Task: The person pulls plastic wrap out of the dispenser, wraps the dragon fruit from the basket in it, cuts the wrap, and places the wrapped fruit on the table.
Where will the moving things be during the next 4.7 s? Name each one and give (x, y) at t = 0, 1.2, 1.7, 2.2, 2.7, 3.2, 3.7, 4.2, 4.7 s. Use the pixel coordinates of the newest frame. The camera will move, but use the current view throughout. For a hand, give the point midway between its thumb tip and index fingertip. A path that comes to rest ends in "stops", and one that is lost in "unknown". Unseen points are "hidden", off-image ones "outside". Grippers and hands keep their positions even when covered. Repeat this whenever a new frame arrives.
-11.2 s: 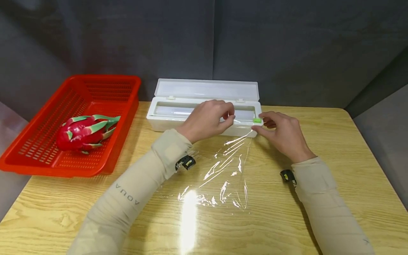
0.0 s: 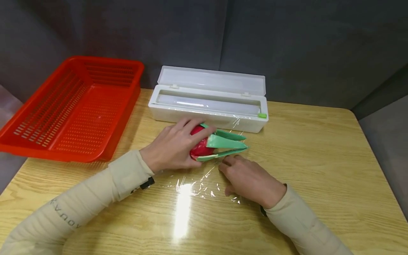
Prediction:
red and green dragon fruit: (208, 142) (207, 142) (201, 143) (200, 144) (198, 146) stops
left hand: (216, 144) (214, 144) (209, 145) (208, 146) (206, 149) (206, 150) (206, 149) (205, 150) (202, 146)

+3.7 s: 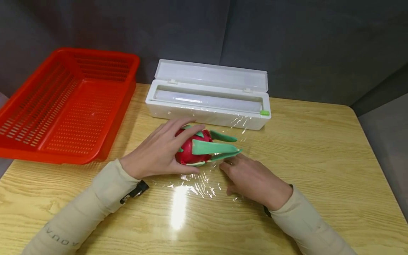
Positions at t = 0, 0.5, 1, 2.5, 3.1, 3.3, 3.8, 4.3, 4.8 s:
left hand: (208, 149) (207, 150) (204, 146) (169, 178) (162, 181) (161, 181) (161, 176) (161, 176) (156, 174)
right hand: (232, 180) (230, 180) (231, 180) (237, 197) (242, 204) (243, 203) (246, 203) stops

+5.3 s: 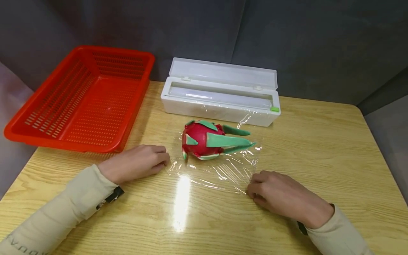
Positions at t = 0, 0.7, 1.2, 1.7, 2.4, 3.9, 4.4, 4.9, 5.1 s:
red and green dragon fruit: (210, 140) (210, 140) (210, 140) (210, 140) (210, 140) (211, 139) (216, 137) (221, 136) (225, 135)
clear plastic wrap sheet: (210, 152) (210, 152) (210, 152) (210, 150) (212, 147) (213, 137) (216, 136) (220, 136) (223, 136)
left hand: (171, 165) (168, 163) (164, 163) (163, 160) (169, 160) (185, 149) (200, 134) (200, 141) (211, 137)
right hand: (258, 196) (259, 196) (260, 195) (267, 192) (271, 181) (253, 153) (256, 156) (264, 153) (266, 154)

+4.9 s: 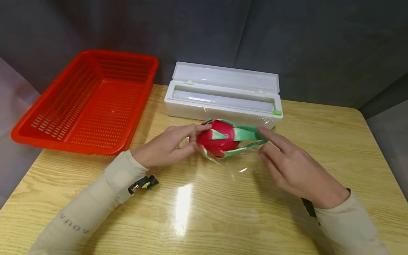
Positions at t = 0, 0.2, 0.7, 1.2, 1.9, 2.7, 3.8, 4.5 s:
red and green dragon fruit: (224, 138) (228, 138) (233, 137) (234, 138) (233, 136) (233, 135) (232, 138) (231, 139)
clear plastic wrap sheet: (223, 139) (226, 138) (230, 137) stops
left hand: (203, 144) (214, 140) (213, 143) (221, 137) (210, 143) (216, 129) (223, 126) (224, 120)
right hand: (267, 156) (269, 157) (270, 157) (269, 163) (273, 154) (267, 136) (261, 138) (259, 138)

